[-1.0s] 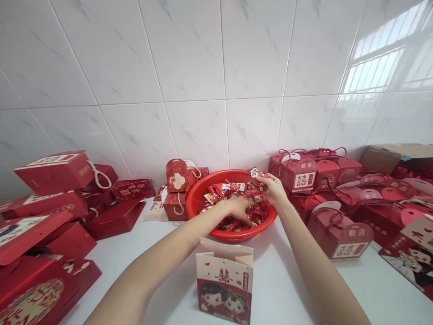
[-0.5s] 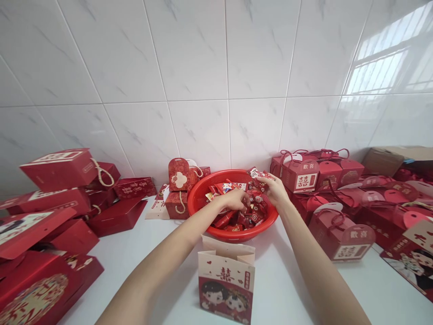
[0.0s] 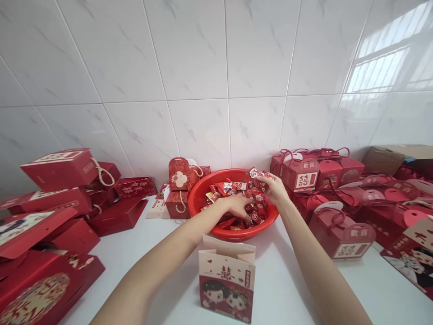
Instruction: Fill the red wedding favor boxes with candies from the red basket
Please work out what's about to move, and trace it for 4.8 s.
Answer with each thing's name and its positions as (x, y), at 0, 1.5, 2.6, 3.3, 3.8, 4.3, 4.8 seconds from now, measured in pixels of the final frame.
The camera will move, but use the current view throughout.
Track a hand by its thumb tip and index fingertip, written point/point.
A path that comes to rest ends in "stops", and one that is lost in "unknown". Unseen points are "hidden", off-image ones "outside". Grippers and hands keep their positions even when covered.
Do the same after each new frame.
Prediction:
left hand: (248, 222)/(255, 207) (234, 188)/(239, 182) (237, 179)/(239, 169) (246, 199)/(248, 201) (244, 209)/(246, 195) (243, 214)/(242, 201) (248, 210)/(257, 200)

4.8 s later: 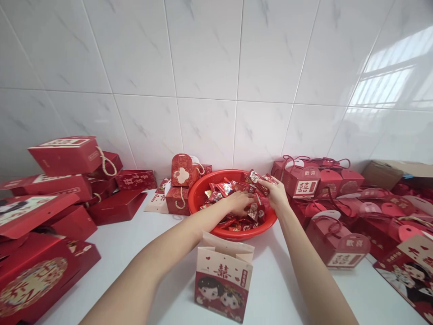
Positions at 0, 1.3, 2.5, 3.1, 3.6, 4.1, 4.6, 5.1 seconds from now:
left hand: (247, 212)/(257, 202) (239, 181)/(243, 180) (245, 210)/(252, 211) (250, 229)/(251, 225) (242, 219)/(244, 215) (248, 208)/(248, 206) (239, 211)/(243, 211) (246, 200)/(256, 193)

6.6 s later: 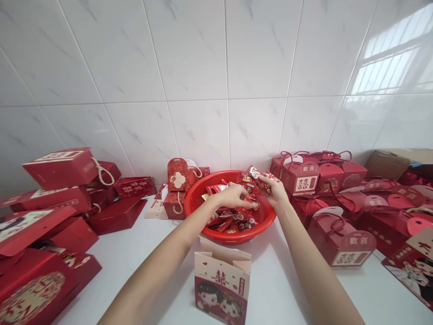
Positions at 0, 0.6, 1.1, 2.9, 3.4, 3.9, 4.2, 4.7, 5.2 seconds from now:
cream and red favor box with cartoon couple: (223, 284) (223, 284) (223, 288) (229, 270) (228, 274) stops
bunch of red and white wrapped candies: (260, 181) (251, 178) (256, 213) hidden (282, 256) hidden hidden hidden hidden
small red wrapped candy: (252, 204) (197, 240) (192, 252) (200, 246) (199, 246) (200, 246) hidden hidden hidden
left hand: (252, 208)/(245, 208) (213, 244)/(208, 246) (221, 260)/(220, 260) (219, 272)/(226, 241) (217, 273)/(226, 239) (219, 262)/(226, 240) (219, 239)/(222, 215) (217, 250)/(226, 245) (214, 237)/(223, 225)
right hand: (257, 176)/(263, 175) (253, 176)/(261, 174) (253, 213)/(260, 197) unknown

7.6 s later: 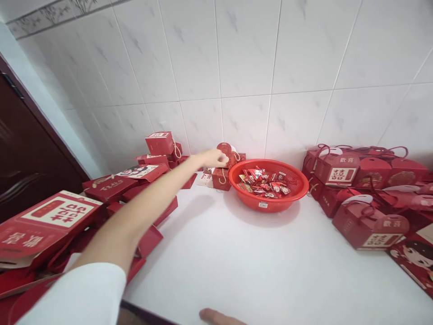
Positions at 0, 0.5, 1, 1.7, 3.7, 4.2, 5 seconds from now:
red favor box with bride and groom picture: (141, 172) (170, 169) (204, 165) (251, 220) (257, 231) (256, 232) (261, 235)

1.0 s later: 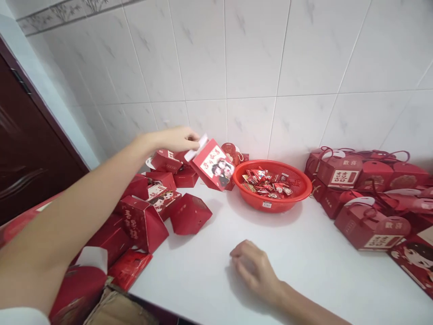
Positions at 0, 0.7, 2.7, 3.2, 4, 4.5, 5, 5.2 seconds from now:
red favor box with bride and groom picture: (213, 164) (258, 218) (262, 230) (261, 230) (266, 234) stops
left hand: (196, 150)/(188, 150) (266, 191)/(257, 195) unknown
right hand: (237, 259)/(232, 260) (262, 226)/(264, 211) (278, 214)/(276, 218) (275, 215)/(271, 220) (289, 196)/(285, 198) (279, 193)/(279, 189) (271, 183)/(270, 183) (271, 184)/(271, 183)

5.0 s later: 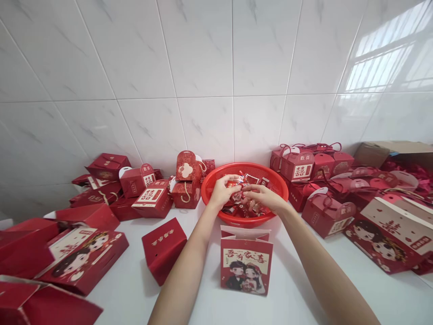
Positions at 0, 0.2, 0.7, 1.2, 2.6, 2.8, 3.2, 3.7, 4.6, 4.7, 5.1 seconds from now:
handful of red wrapped candies: (244, 194) (243, 192) (244, 196) (245, 196) (250, 198) (253, 197) (255, 193) (254, 195) stops
left hand: (239, 186)/(239, 177) (234, 186)/(238, 180) (239, 196)/(245, 182) (237, 213)/(241, 198) (235, 205)/(238, 199) (241, 221)/(241, 198) (241, 218)/(244, 207) stops
right hand: (242, 193)/(241, 192) (242, 194)/(243, 192) (241, 197)/(241, 196) (242, 201)/(242, 197) (250, 197)/(253, 198) (252, 193)/(255, 194) (254, 188)/(253, 187) (252, 189)/(253, 190) stops

